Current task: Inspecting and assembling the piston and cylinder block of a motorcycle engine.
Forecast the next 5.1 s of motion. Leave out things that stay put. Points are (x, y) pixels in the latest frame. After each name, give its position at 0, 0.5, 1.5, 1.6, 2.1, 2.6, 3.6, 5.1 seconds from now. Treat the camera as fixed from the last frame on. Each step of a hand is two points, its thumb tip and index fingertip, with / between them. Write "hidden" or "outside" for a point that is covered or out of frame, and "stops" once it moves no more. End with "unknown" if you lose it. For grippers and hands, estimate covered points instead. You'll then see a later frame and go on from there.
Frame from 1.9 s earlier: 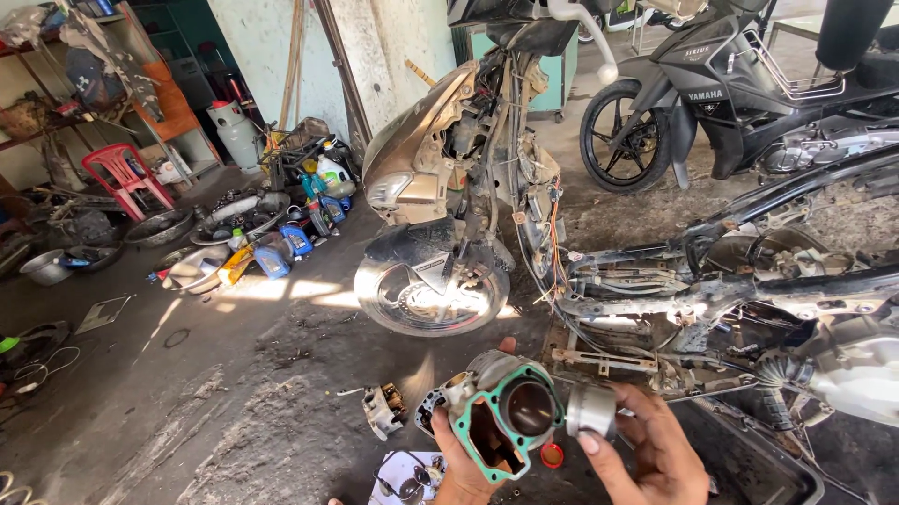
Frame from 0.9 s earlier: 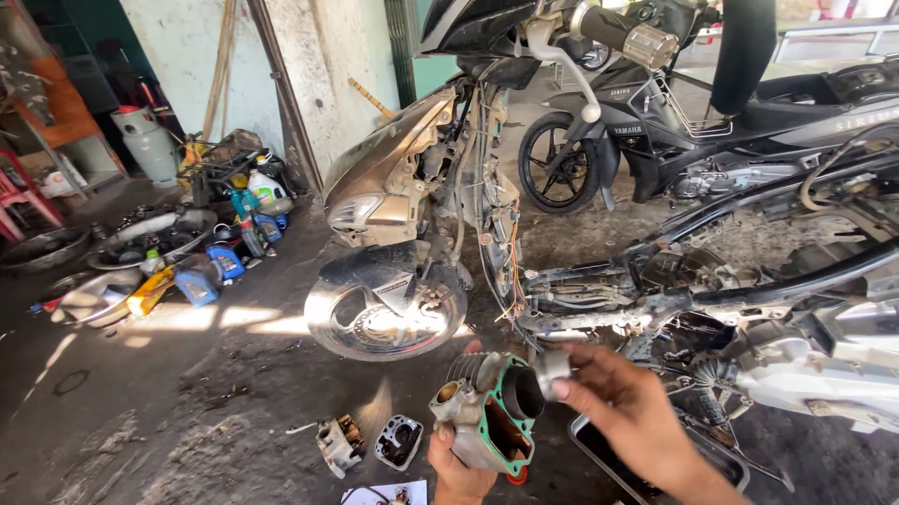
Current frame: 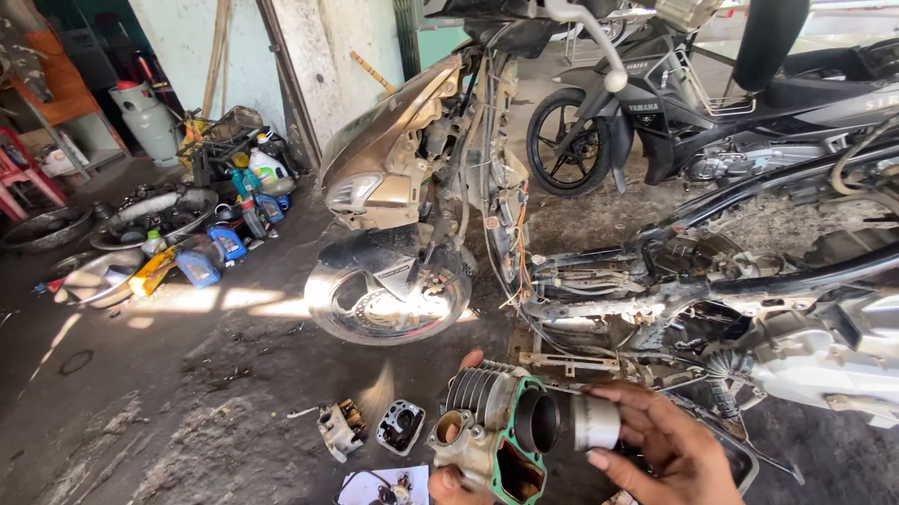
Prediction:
finned metal cylinder block with green gasket: (493, 431) (504, 439) (517, 447) (521, 450) (518, 444) (521, 445) (522, 452) (522, 464)
silver piston: (596, 422) (577, 429) (585, 430) (587, 432) (588, 429) (589, 431) (587, 435) (583, 443)
left hand: (450, 451)/(472, 361) (478, 471)/(488, 365) (506, 478)/(495, 372) (509, 480)/(497, 372) (491, 458)/(500, 397) (492, 453)/(504, 406) (497, 460)/(507, 378) (514, 497)/(500, 386)
right hand: (600, 450)/(604, 388) (581, 465)/(588, 404) (590, 462)/(586, 402) (589, 464)/(583, 404) (591, 465)/(581, 387) (592, 471)/(579, 385) (590, 473)/(579, 396) (592, 480)/(573, 402)

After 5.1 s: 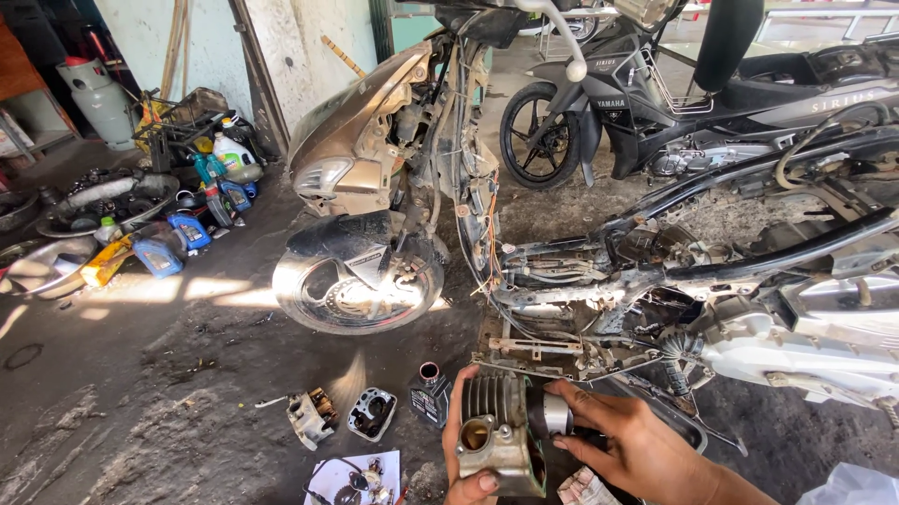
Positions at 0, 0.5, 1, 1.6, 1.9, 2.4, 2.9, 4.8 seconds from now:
finned metal cylinder block with green gasket: (499, 433) hidden hidden (515, 419) (526, 428) (526, 430) (525, 429) hidden
silver piston: (556, 414) (508, 460) (523, 457) (580, 404) (584, 408) hidden hidden (559, 405)
right hand: (564, 448)/(549, 376) (551, 456)/(534, 416) (547, 442)/(543, 435) (575, 407)/(575, 378) (592, 405)/(578, 384) (583, 403)/(575, 384) (578, 398)/(574, 386) (560, 437)/(552, 377)

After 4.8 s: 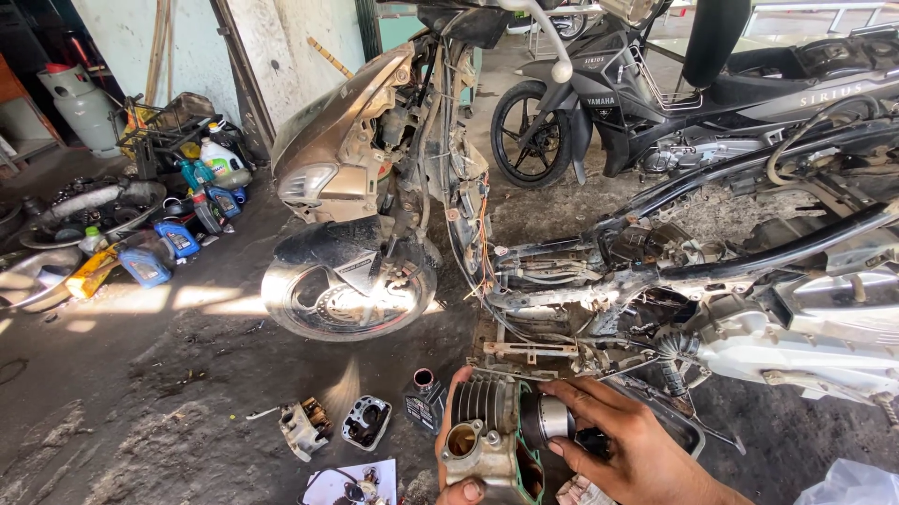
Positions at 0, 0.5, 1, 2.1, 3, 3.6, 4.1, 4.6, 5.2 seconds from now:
finned metal cylinder block with green gasket: hidden hidden (495, 441) (485, 437) (488, 444) (492, 444) (495, 443) (526, 449) (532, 456)
silver piston: (555, 417) (550, 414) (553, 417) (541, 418) (535, 428) (536, 428) (537, 428) hidden hidden
right hand: (557, 450)/(547, 387) (555, 447)/(548, 382) (556, 450)/(549, 390) (551, 455)/(533, 375) (549, 461)/(537, 384) (575, 404)/(571, 368) (537, 437)/(541, 383) (570, 404)/(575, 395) (583, 417)/(572, 409)

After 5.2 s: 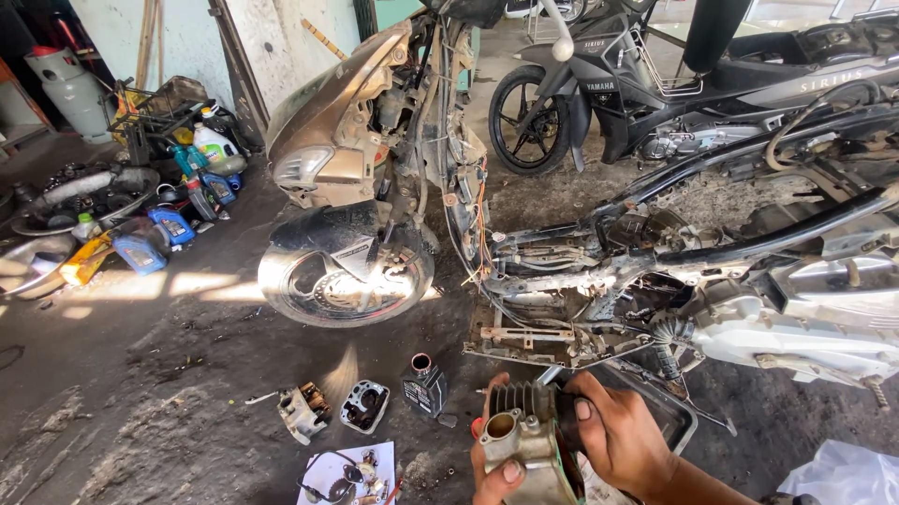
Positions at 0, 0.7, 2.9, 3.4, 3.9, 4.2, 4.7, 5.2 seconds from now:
finned metal cylinder block with green gasket: (527, 440) (493, 428) (517, 447) (507, 414) (546, 424) (554, 428) (549, 427) (511, 438)
silver piston: hidden (551, 406) hidden hidden (525, 432) (533, 436) (531, 447) (541, 401)
left hand: (511, 462)/(500, 375) (477, 451)/(472, 361) (515, 459)/(495, 380) (565, 454)/(422, 380) (524, 431)/(505, 360) (532, 440)/(523, 366) (534, 430)/(519, 383) (507, 413)/(488, 389)
right hand: (577, 402)/(567, 394) (569, 398)/(558, 367) unknown

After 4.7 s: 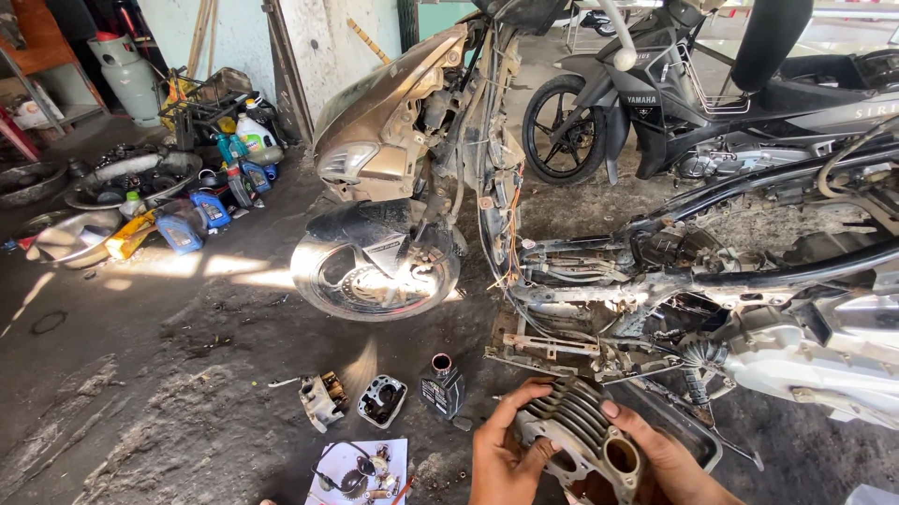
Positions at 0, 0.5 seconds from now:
finned metal cylinder block with green gasket: (579, 439) (537, 447)
silver piston: (559, 457) (568, 413)
left hand: (564, 440)/(552, 391) (535, 421)/(517, 395)
right hand: (612, 407)/(597, 410) (565, 439)/(565, 435)

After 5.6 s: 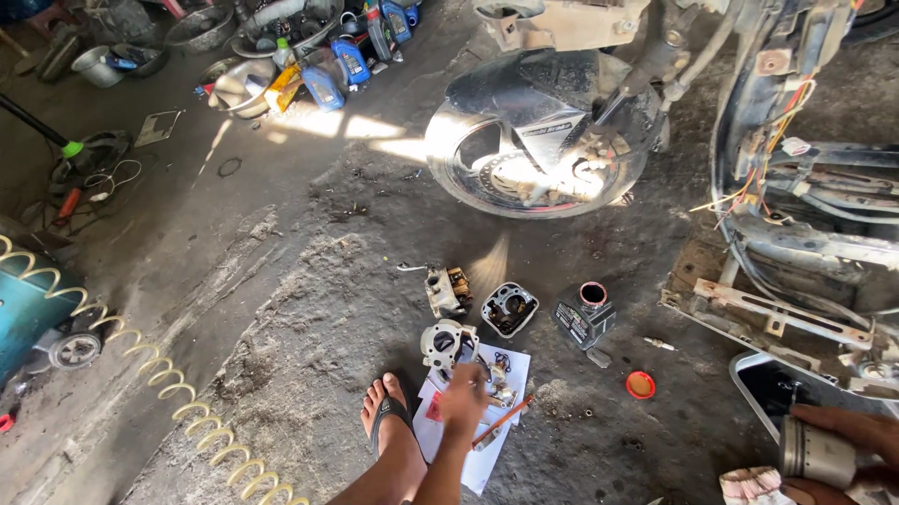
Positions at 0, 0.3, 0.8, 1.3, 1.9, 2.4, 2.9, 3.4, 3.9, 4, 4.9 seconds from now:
silver piston: hidden hidden (827, 432) outside outside outside outside outside outside outside (750, 504)
small steel piston pin: hidden hidden hidden (805, 374) (858, 486) (814, 459) (823, 475) (817, 477) outside outside outside
left hand: (479, 376)/(473, 367) (512, 408)/(511, 396) (536, 383)/(535, 370) (784, 388)/(817, 342) (832, 495)/(834, 465) (796, 466)/(789, 435) (806, 481)/(800, 463) (801, 496)/(795, 468) outside outside (716, 418)/(772, 491)

